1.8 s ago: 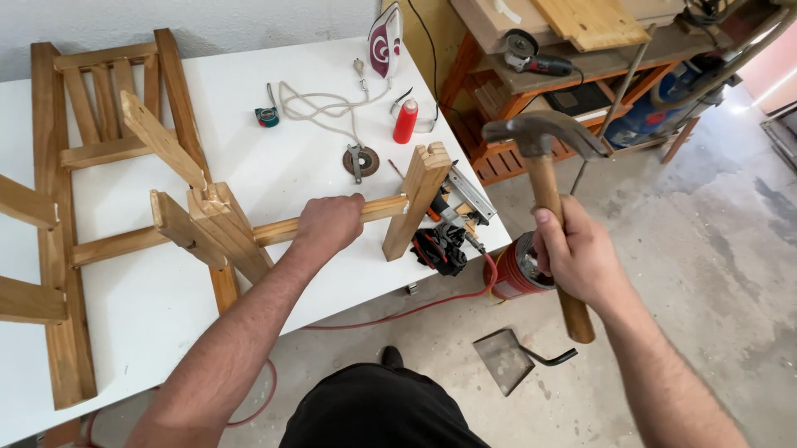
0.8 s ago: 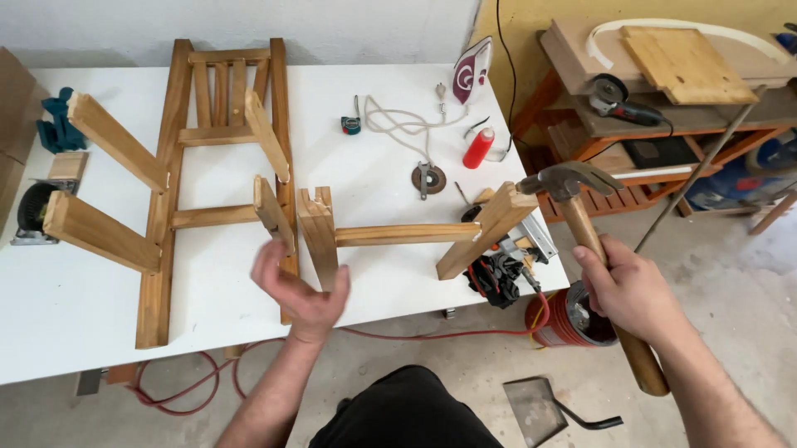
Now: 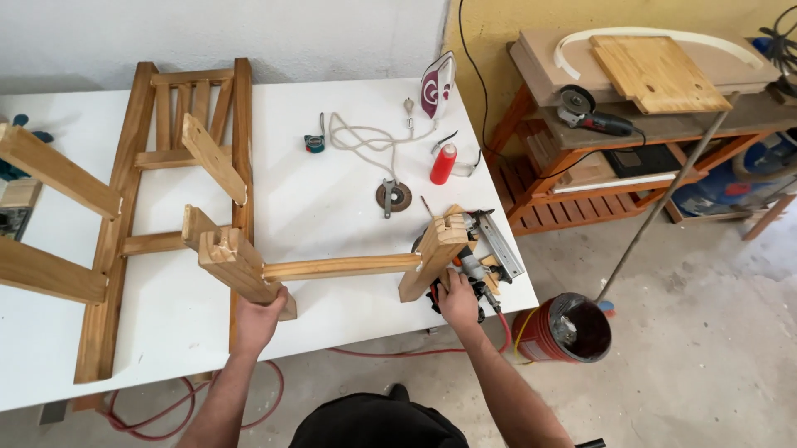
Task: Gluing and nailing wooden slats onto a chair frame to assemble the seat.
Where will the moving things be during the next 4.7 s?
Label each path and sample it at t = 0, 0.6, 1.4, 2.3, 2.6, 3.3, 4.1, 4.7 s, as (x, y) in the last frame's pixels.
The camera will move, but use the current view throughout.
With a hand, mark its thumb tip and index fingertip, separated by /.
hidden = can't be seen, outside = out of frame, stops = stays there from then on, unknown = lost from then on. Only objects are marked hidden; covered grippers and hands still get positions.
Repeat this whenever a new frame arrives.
claw hammer with wooden handle: (447, 277) (445, 284) (441, 300) (334, 198) (328, 199) (337, 203) (390, 278) (375, 279)
H-shaped wooden leg assembly: (342, 265) (335, 271) (380, 244) (313, 249) (304, 248) stops
left hand: (290, 292)/(268, 277) (287, 290)/(261, 274) (319, 274)/(305, 285) (313, 274)/(314, 277) (302, 270)/(309, 279) (299, 268)/(303, 278) (286, 270)/(317, 275) (264, 286)/(292, 290)
right hand: (441, 285)/(450, 270) (429, 286)/(433, 282) (471, 251)/(437, 266) (339, 175)/(347, 192) (338, 188)/(362, 199) (336, 196)/(354, 201) (386, 282)/(394, 276) (380, 285)/(396, 273)

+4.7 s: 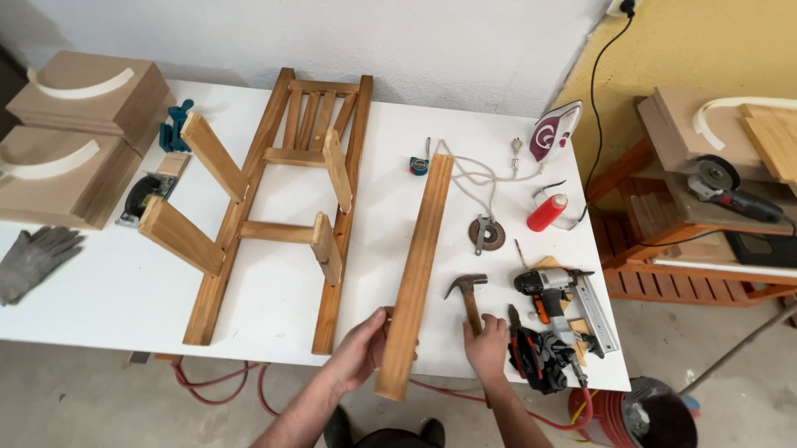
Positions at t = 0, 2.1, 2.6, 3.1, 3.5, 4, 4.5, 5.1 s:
claw hammer with wooden handle: (474, 324) (394, 297) (394, 297) (394, 297) hidden hidden hidden hidden
H-shaped wooden leg assembly: (416, 274) (406, 228) stops
red glue bottle: (547, 213) outside (239, 316) (217, 272) (89, 118) (114, 50) (121, 53) (130, 65)
right hand: (465, 325)/(483, 317) outside/(488, 424) (212, 299)/(245, 279) (186, 260)/(219, 244) (49, 111)/(79, 100) (74, 46)/(98, 30) (82, 48)/(104, 34) (111, 42)/(130, 49)

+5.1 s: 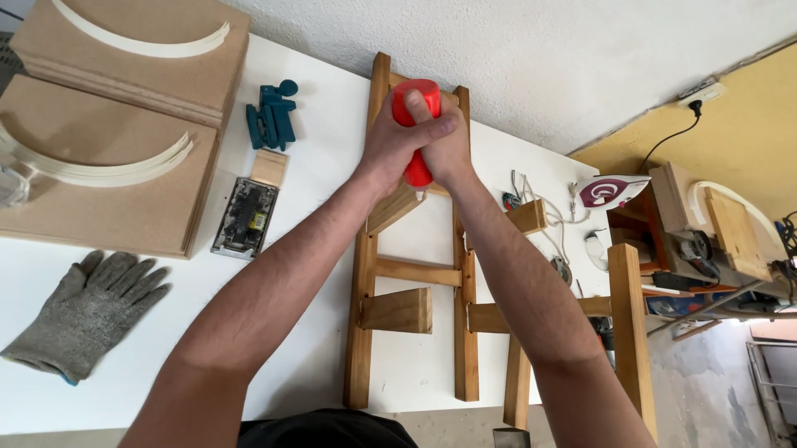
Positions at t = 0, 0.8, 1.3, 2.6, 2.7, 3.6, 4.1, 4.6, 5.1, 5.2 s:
red glue bottle: (417, 134) (405, 130) (406, 120) (410, 116) (410, 120) (435, 130) (452, 129) (460, 119) (467, 117) (468, 117)
left hand: (460, 116)/(428, 91) (427, 91)/(415, 87) (427, 82)/(414, 76) (433, 80)/(420, 76) (432, 84)/(420, 79) (472, 99)/(456, 91) (504, 106)/(472, 98) (514, 100)/(480, 92) (521, 102)/(487, 96) (523, 96)/(491, 96)
right hand: (410, 104)/(418, 111) (402, 79)/(406, 117) (407, 72)/(410, 106) (410, 69)/(415, 104) (411, 73)/(413, 106) (442, 82)/(437, 114) (463, 83)/(450, 112) (471, 73)/(453, 100) stops

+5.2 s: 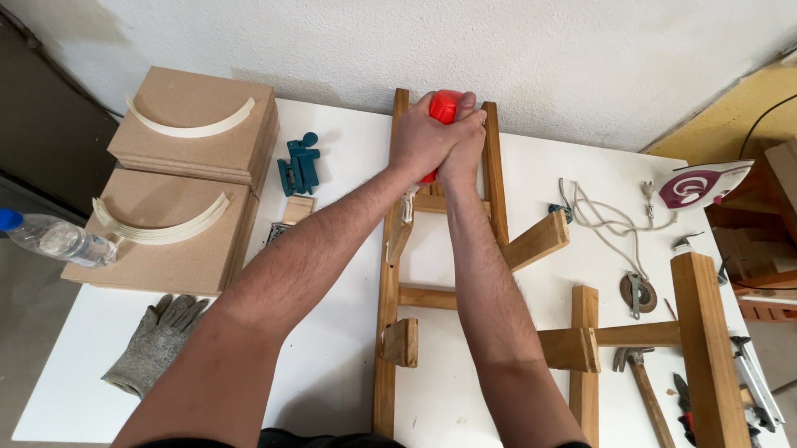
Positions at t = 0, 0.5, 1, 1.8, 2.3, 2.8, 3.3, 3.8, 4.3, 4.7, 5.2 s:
red glue bottle: (436, 137) (441, 146) (442, 156) (450, 169) (405, 284) (377, 302) (376, 293) (383, 271) (384, 263) (385, 273) (386, 297)
left hand: (481, 106)/(458, 112) (486, 119)/(463, 125) (493, 136)/(466, 135) (506, 156)/(475, 140) (438, 269)/(418, 246) (394, 287)/(382, 277) (392, 277)/(376, 267) (398, 255)/(384, 245) (400, 246)/(387, 235) (403, 257)/(389, 241) (407, 283)/(395, 266)
right hand: (431, 94)/(426, 119) (432, 100)/(425, 123) (434, 110)/(425, 130) (435, 125)/(424, 142) (404, 243)/(407, 248) (367, 266)/(382, 277) (364, 257)/(381, 262) (375, 235)/(390, 237) (375, 228)/(390, 231) (379, 234)/(389, 240) (377, 254)/(389, 263)

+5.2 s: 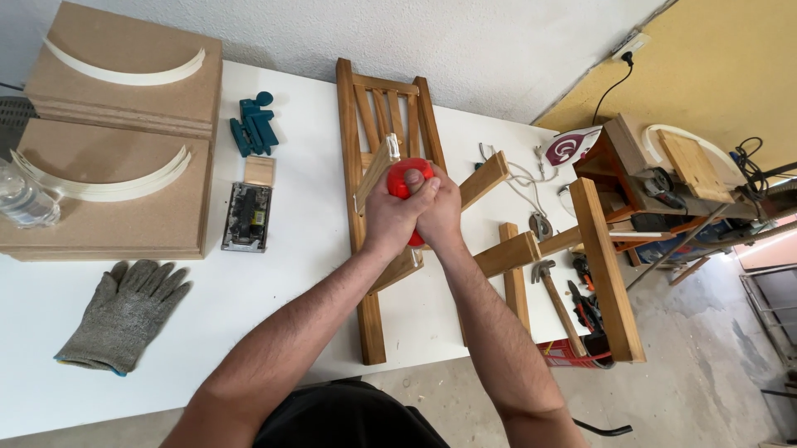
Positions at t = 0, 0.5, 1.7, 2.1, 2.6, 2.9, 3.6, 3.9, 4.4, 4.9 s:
red glue bottle: (413, 200) (418, 213) (455, 186) (459, 200) (467, 218) (470, 219) (474, 201) (472, 194) (527, 142) (545, 120)
left hand: (440, 179)/(420, 174) (452, 195)/(430, 187) (502, 175)/(472, 160) (503, 194)/(476, 176) (509, 214)/(484, 193) (510, 216)/(481, 195) (508, 197)/(481, 182) (504, 191)/(478, 176) (575, 150)/(546, 116) (574, 103)/(555, 95)
right hand: (406, 165)/(407, 178) (417, 178)/(416, 189) (469, 157)/(450, 172) (475, 173)/(456, 181) (483, 188)/(463, 198) (487, 190)/(466, 200) (485, 171)/(464, 185) (483, 164)/(463, 179) (525, 123)/(507, 143) (546, 93)/(536, 115)

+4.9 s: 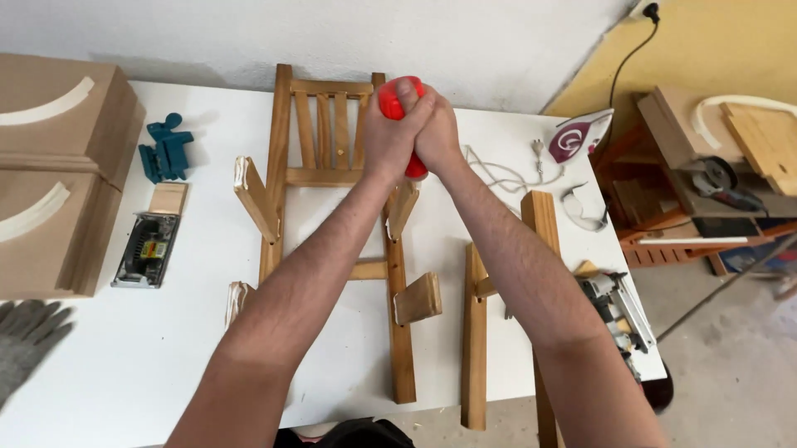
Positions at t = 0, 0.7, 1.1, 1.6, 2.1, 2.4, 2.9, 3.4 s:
red glue bottle: (407, 124) (395, 133) (395, 131) (396, 128) (393, 116) (394, 112) (397, 116) (404, 129)
left hand: (428, 97)/(413, 87) (410, 96)/(395, 100) (409, 97)/(394, 100) (406, 92)/(392, 96) (404, 80)/(388, 83) (406, 76)/(390, 79) (410, 81)/(394, 84) (417, 96)/(398, 96)
right hand: (404, 85)/(405, 116) (383, 94)/(387, 110) (384, 94)/(388, 110) (384, 92)/(388, 110) (381, 78)/(384, 95) (384, 75)/(388, 90) (386, 78)/(388, 95) (393, 90)/(396, 107)

